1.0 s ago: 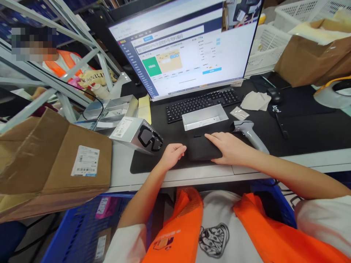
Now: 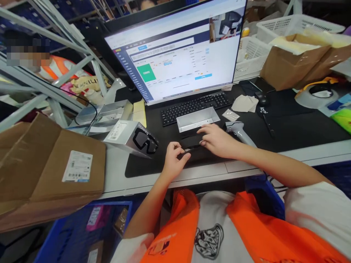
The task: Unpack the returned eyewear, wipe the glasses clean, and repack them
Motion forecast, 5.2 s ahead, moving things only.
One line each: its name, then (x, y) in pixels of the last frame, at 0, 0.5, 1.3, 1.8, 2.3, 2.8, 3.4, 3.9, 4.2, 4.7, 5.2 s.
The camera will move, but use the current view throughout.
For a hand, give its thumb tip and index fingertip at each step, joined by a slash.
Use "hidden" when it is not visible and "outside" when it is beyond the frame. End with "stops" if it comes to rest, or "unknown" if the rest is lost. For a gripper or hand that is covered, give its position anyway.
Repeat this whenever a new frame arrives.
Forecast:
grey pouch with blue drawstring: hidden (187, 149) (187, 149) (180, 156) (260, 104) (275, 108) (279, 112) stops
small white paper slip: hidden hidden hidden hidden (256, 138) (279, 136) (279, 136) (281, 135) (297, 126) (235, 113) (210, 141)
small flat sachet: (230, 115) (230, 115) (230, 115) (230, 115) (230, 115) (230, 115) (230, 115) (230, 115) (230, 115) (229, 116) (204, 148)
left hand: (187, 153)/(182, 157) (187, 154)/(182, 162) (200, 161)/(192, 144) (199, 159)/(192, 145) (200, 160)/(190, 150) (196, 153)/(191, 147) (194, 152)/(192, 146) (194, 153)/(193, 148) (194, 153)/(193, 148) (195, 161)/(192, 152) (199, 157)/(192, 147)
right hand: (202, 142)/(204, 145) (209, 137)/(213, 143) (204, 147)/(206, 150) (186, 154)/(188, 157) (300, 87)/(296, 95) (298, 102)/(294, 107) (276, 141)/(271, 137) (275, 141)/(274, 142) (306, 121)/(306, 126) (230, 115)/(237, 113) (207, 146)/(209, 146)

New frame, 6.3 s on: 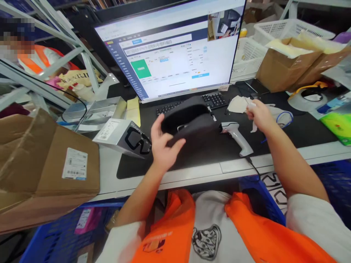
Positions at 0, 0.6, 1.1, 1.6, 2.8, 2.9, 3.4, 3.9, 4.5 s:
black glasses case: (189, 123) (188, 116) (191, 118) (197, 117) hidden hidden hidden hidden hidden
grey pouch with blue drawstring: (277, 115) (277, 115) (277, 115) hidden (177, 125) (176, 127) (185, 133) (179, 119) (179, 126)
small white paper slip: (251, 104) (259, 101) (287, 94) hidden (183, 108) (184, 110) (198, 107) (201, 101) (190, 120)
small flat sachet: (254, 127) (252, 126) (267, 124) hidden hidden hidden hidden hidden hidden
left hand: (184, 140)/(174, 144) (190, 116)/(182, 118) (196, 126)/(194, 107) (199, 124)/(199, 108) (185, 117)/(182, 113) (185, 118)/(182, 115) (179, 121)/(169, 125) (170, 109)/(173, 110) (172, 113)/(177, 111)
right hand: (246, 105)/(249, 108) (254, 103)/(250, 103) (276, 98)/(273, 97) unknown

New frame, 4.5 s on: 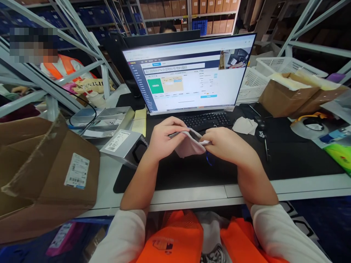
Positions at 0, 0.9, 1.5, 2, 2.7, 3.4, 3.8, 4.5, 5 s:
grey pouch with blue drawstring: (190, 145) (223, 126) (209, 134) (219, 132) stops
small white paper slip: (205, 142) (278, 101) (309, 103) (291, 98) (239, 103) (192, 123) (190, 130) hidden hidden
small flat sachet: hidden hidden hidden hidden hidden (192, 136) (184, 131) (184, 138) (190, 139)
white protective sleeve: hidden (255, 98) (263, 104) (247, 108) (211, 121) (168, 98) (164, 94) (173, 96) (198, 115)
left hand: (185, 132)/(191, 131) (206, 134)/(206, 134) (210, 143)/(205, 129) (218, 126)/(211, 138) (204, 125)/(208, 116) (171, 109)/(171, 105) (166, 107)/(165, 101) (173, 110)/(171, 102) (191, 131)/(194, 114)
right hand: (206, 144)/(202, 149) (276, 95)/(267, 90) (308, 95)/(304, 79) (289, 92)/(278, 82) (235, 97)/(222, 99) (189, 120)/(188, 124) (191, 129)/(187, 127) (178, 139)/(190, 142) (222, 107)/(220, 105)

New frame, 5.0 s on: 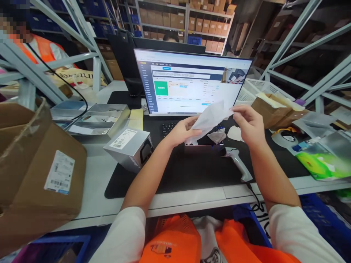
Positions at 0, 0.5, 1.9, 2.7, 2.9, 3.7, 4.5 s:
white protective sleeve: (210, 119) (211, 138) (209, 141) (215, 125) (211, 126) stops
clear-framed glasses: hidden hidden hidden (240, 129) (243, 125) (237, 127) (216, 134)
left hand: (203, 133)/(203, 118) (208, 146)/(211, 137) (210, 146)/(207, 135) (192, 121)/(192, 122) (191, 128)/(193, 129) (203, 135)/(203, 136) (206, 131)/(201, 143)
right hand: (234, 114)/(230, 112) (227, 131)/(221, 134) (220, 143)/(216, 141) (248, 126)/(245, 130) (258, 127)/(254, 129) (250, 134)/(246, 135) (231, 132)/(229, 135)

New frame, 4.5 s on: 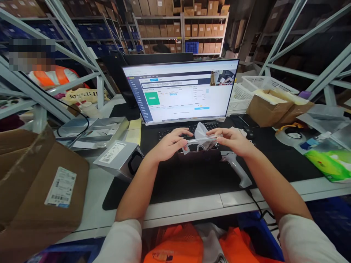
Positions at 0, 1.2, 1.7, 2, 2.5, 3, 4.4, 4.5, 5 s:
clear-framed glasses: (201, 141) (196, 121) (175, 114) (182, 124) (174, 129) (182, 139) stops
pale cleaning cloth: (241, 132) (241, 132) (231, 134) (241, 137) (261, 143) (185, 136) (200, 120) (198, 120) (197, 145)
left hand: (188, 140)/(187, 151) (198, 145)/(193, 121) (171, 127)/(166, 114) (177, 130)/(175, 117) (170, 130)/(172, 119) (180, 139)/(185, 131) (175, 137)/(179, 128) (177, 138)/(181, 124) (177, 138)/(183, 127)
right hand: (215, 139)/(216, 141) (226, 114)/(213, 119) (229, 129)/(230, 126) unknown

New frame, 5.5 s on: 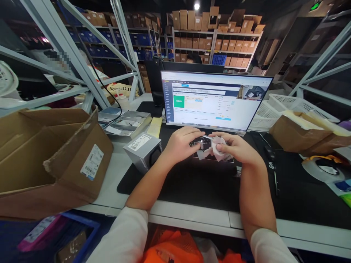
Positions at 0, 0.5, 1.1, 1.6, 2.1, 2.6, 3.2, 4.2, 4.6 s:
clear-framed glasses: (205, 141) (207, 139) (205, 138) (201, 140) (205, 142) (208, 147) (208, 144) (200, 128) (208, 132)
pale cleaning cloth: (219, 148) (216, 142) (217, 146) (216, 147) (213, 143) (213, 148) (213, 144) (202, 141) (211, 141)
left hand: (199, 140)/(206, 135) (201, 141)/(206, 123) (195, 139)/(197, 118) (197, 141)/(204, 124) (207, 144)/(210, 132) (211, 150)/(212, 146) (209, 147)/(209, 144) (192, 132)/(190, 124) (205, 138)/(205, 128)
right hand: (215, 147)/(212, 146) (215, 134)/(221, 133) (219, 140)/(214, 141) (215, 148)/(215, 149) (211, 145)/(210, 149) (209, 148)/(209, 153) (210, 145)/(208, 147) (210, 133)/(199, 127) (212, 133)/(210, 129)

